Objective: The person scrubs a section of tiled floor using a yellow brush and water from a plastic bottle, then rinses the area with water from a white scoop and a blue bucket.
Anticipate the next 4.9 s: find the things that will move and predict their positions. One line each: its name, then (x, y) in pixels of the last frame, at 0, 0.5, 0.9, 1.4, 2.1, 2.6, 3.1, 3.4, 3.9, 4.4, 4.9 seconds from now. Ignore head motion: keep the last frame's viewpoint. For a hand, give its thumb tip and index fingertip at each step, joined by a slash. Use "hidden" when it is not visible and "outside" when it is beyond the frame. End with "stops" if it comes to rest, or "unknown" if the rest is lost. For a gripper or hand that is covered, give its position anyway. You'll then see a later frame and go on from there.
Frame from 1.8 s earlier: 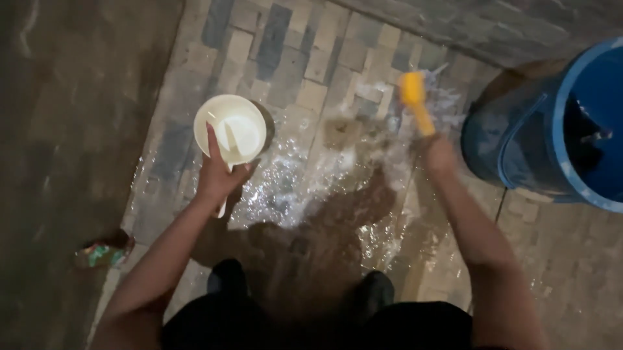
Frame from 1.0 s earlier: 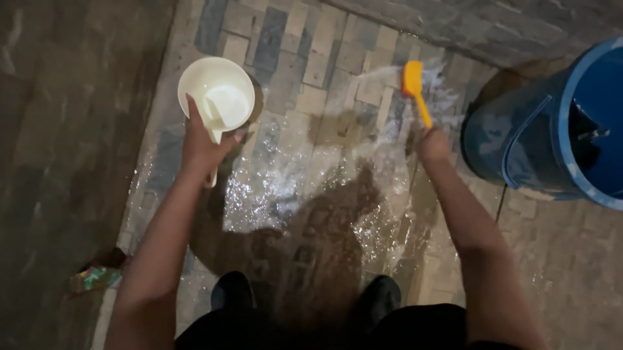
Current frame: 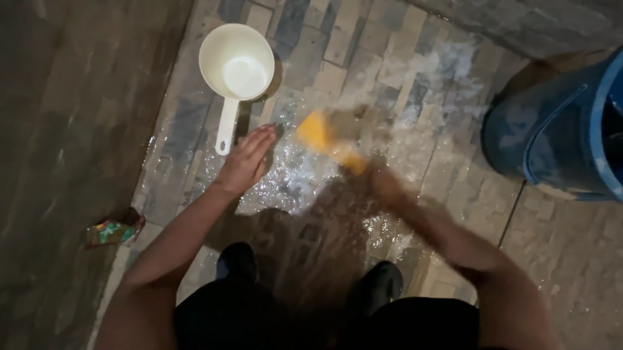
white plastic water scoop: (236, 71) (236, 71) (236, 71) (236, 71) (236, 71) (236, 71) (236, 71) (249, 81) (249, 69) (227, 61) (232, 65)
yellow long-handled scrub brush: (343, 154) (415, 108) (388, 115) (352, 150) (433, 128) (437, 134) (368, 149) (391, 102) (356, 150) (314, 181) (302, 139)
left hand: (262, 157)/(273, 134) (235, 117)/(208, 92) (236, 111)/(222, 105) (269, 156)/(273, 143) (283, 206)/(286, 176) (287, 211)/(291, 183) (280, 177)/(285, 157) (243, 117)/(225, 111) (251, 109)/(251, 114) (224, 104)/(221, 113) (224, 107)/(226, 113)
right hand: (372, 168)/(364, 168) (438, 134)/(444, 133) (408, 143)/(415, 141) (383, 167)/(380, 171) (427, 163)/(431, 168) (434, 168)/(441, 172) (387, 168)/(388, 165) (390, 154)/(393, 142) (386, 164)/(389, 159) (347, 172)/(353, 165) (322, 137)/(333, 136)

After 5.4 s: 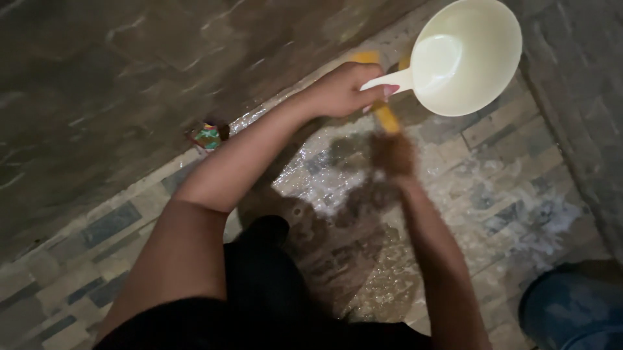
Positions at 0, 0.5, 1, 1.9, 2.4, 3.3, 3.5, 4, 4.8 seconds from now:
white plastic water scoop: (458, 61) (449, 50) (442, 45) (439, 41) (436, 50) (444, 55) (447, 46) (430, 43) (430, 50)
yellow long-handled scrub brush: (385, 113) (406, 116) (428, 140) (425, 157) (413, 167) (423, 173) (415, 164) (442, 147) (364, 192)
left hand: (392, 92)/(378, 96) (391, 84)/(379, 89) (378, 68)/(370, 85) (366, 63)/(363, 82) (363, 73)/(361, 90) (366, 73)/(362, 89) (368, 68)/(365, 85) (361, 66)/(360, 82) (366, 72)/(364, 89)
right hand: (366, 140)/(375, 148) (392, 157)/(393, 154) (427, 164)/(426, 176) (419, 192)/(423, 188) (416, 199)/(418, 205) (425, 199)/(428, 205) (430, 190)/(434, 194) (415, 185)/(418, 185) (409, 213)/(412, 211)

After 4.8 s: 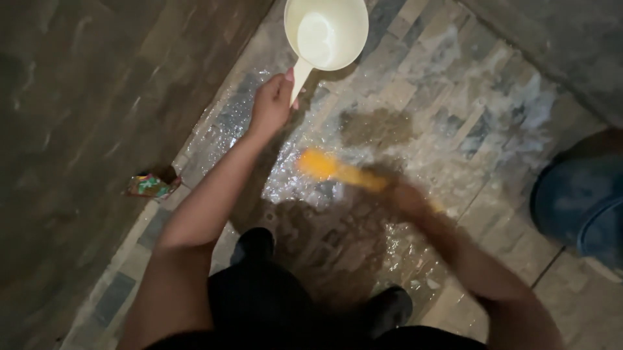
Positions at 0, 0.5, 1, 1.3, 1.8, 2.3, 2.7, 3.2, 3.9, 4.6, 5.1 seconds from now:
white plastic water scoop: (323, 34) (320, 36) (319, 36) (325, 35) (358, 41) (407, 52) (436, 45) outside stops
yellow long-handled scrub brush: (357, 177) (387, 159) (394, 152) (405, 141) (381, 150) (364, 183) (345, 150) (360, 80) (420, 15) (425, 53) (417, 56)
left hand: (292, 75)/(300, 89) (287, 78)/(296, 92) (279, 77)/(287, 92) (281, 77)/(290, 94) (318, 79)/(326, 94) (375, 77)/(375, 91) (399, 66)/(391, 79) (360, 65)/(358, 53) (321, 123)/(316, 104) (325, 135)/(317, 114) (328, 130)/(314, 107)
right hand: (407, 178)/(410, 175) (412, 176)/(419, 174) (412, 170)/(421, 169) (419, 173)/(421, 173) (409, 175)/(404, 165) (391, 201)/(393, 191) (373, 172)/(376, 167) (377, 102)/(381, 107) (412, 60)/(420, 62) (433, 81)/(444, 83) (418, 79)/(429, 84)

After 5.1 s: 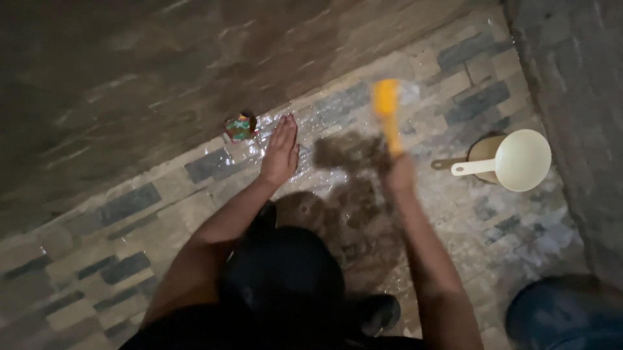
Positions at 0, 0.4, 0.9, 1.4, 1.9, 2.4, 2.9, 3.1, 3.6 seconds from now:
yellow long-handled scrub brush: (392, 134) (382, 126) (366, 125) (374, 130) (353, 111) (386, 97) (339, 176) (230, 241) (77, 314)
left hand: (293, 146)/(292, 121) (304, 148)/(304, 126) (316, 147)/(317, 124) (288, 158)/(284, 135) (279, 136)/(281, 112) (271, 134)/(267, 116) (291, 196)/(287, 187) (239, 271)/(262, 249) (66, 309)/(105, 308)
right hand: (384, 151)/(390, 161) (377, 149)/(386, 145) (367, 149)/(371, 135) (370, 162)/(375, 159) (375, 138)/(377, 131) (392, 119)/(403, 119) (338, 221)/(345, 219) (215, 301)/(226, 286) (149, 328)/(150, 312)

